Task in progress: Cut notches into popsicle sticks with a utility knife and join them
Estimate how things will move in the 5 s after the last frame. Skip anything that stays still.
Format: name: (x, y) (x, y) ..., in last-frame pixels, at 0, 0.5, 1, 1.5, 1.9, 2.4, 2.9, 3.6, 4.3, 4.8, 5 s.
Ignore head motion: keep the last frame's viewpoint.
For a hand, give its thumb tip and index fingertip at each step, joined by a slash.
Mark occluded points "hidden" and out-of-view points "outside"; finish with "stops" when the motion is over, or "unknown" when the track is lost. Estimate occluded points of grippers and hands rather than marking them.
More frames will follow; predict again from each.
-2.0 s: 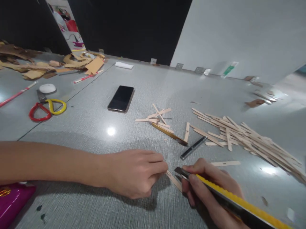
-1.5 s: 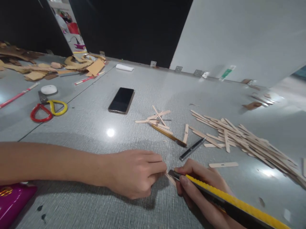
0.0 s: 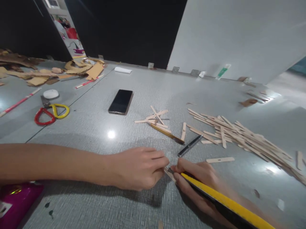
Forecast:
yellow and black utility knife: (222, 200) (224, 191) (222, 191) (221, 196) (227, 194) (232, 188) (235, 180) (224, 179) (231, 184) (228, 189) (237, 190)
wooden popsicle stick with marked notch: (170, 174) (169, 173) (168, 172) (169, 173) (169, 173) (169, 171) (169, 172) (173, 188) (179, 172) (175, 166) (166, 161)
left hand: (160, 171)/(152, 172) (158, 171)/(154, 172) (158, 170)/(154, 173) (156, 169)/(154, 171) (157, 169)/(155, 171) (158, 170)/(162, 170) (158, 159)/(160, 165) (150, 194)/(159, 196) (163, 169)/(173, 165) (168, 163)/(169, 161) (162, 160)/(162, 164)
right hand: (172, 172)/(184, 184) (174, 166)/(180, 182) (172, 167)/(176, 179) (172, 169)/(181, 182) (175, 169)/(183, 184) (184, 157)/(179, 157) (200, 149)/(186, 146) (193, 155)/(182, 148) (197, 157)/(185, 154) (191, 162)/(186, 160) (192, 159)/(191, 163)

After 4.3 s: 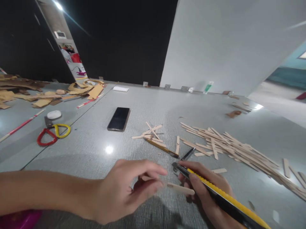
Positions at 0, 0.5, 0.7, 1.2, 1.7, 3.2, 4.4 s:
yellow and black utility knife: (219, 195) (217, 200) (226, 201) (215, 203) (216, 203) (213, 201) hidden
wooden popsicle stick with marked notch: (170, 186) (168, 180) (161, 176) (161, 185) (164, 182) (160, 189) (161, 188)
left hand: (157, 183)/(165, 179) (161, 178)/(162, 175) (157, 175)/(158, 179) (158, 186)/(162, 188) (159, 188)/(159, 189) (161, 205)/(173, 182) (162, 206)/(175, 180)
right hand: (188, 170)/(179, 168) (184, 175)/(180, 174) (185, 172)/(185, 176) (172, 176)/(173, 191) (173, 177)/(175, 187) (171, 184)/(172, 191) unknown

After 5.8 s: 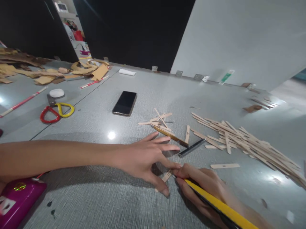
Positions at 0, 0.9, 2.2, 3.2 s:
yellow and black utility knife: (216, 204) (220, 200) (241, 201) (231, 194)
wooden popsicle stick with marked notch: (166, 177) (167, 176) (168, 173) (169, 164)
left hand: (167, 203)/(185, 174) (170, 204)/(188, 165) (167, 206)/(180, 164) (168, 199)/(180, 158)
right hand: (177, 177)/(180, 186) (178, 175)/(180, 184) (183, 170)/(179, 173) (184, 168)/(179, 165)

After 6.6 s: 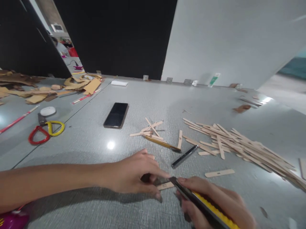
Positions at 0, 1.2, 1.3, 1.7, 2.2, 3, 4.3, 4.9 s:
yellow and black utility knife: (203, 204) (216, 209) (217, 212) (211, 213) (207, 212) (208, 212) (222, 216) (218, 217)
wooden popsicle stick with marked notch: (164, 186) (163, 194) (161, 189) (162, 192) stops
left hand: (167, 205)/(171, 188) (153, 197)/(170, 189) (150, 194)/(170, 192) (158, 208)/(175, 186) (159, 215)/(171, 189) (158, 217)/(172, 188) (158, 220)/(174, 187) (158, 221)/(173, 188)
right hand: (186, 197)/(178, 184) (176, 187)/(181, 202) (177, 189)/(182, 205) (178, 196)/(180, 208) (172, 191)/(171, 198) (172, 192)/(172, 198) (170, 187)/(176, 202) (169, 189)/(173, 201)

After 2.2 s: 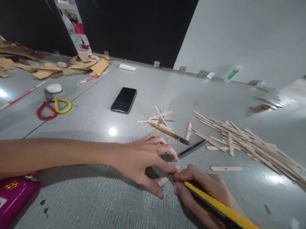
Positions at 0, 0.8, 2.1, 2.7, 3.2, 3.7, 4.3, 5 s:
yellow and black utility knife: (214, 204) (215, 204) (232, 210) (227, 210) (215, 212) (224, 213) (223, 211) (228, 214)
right hand: (178, 180)/(176, 186) (178, 181)/(177, 186) (176, 176)/(182, 190) (176, 178)/(179, 189) (174, 180)/(174, 186) (175, 176)/(177, 185) (173, 178)/(176, 186) (177, 181)/(178, 190)

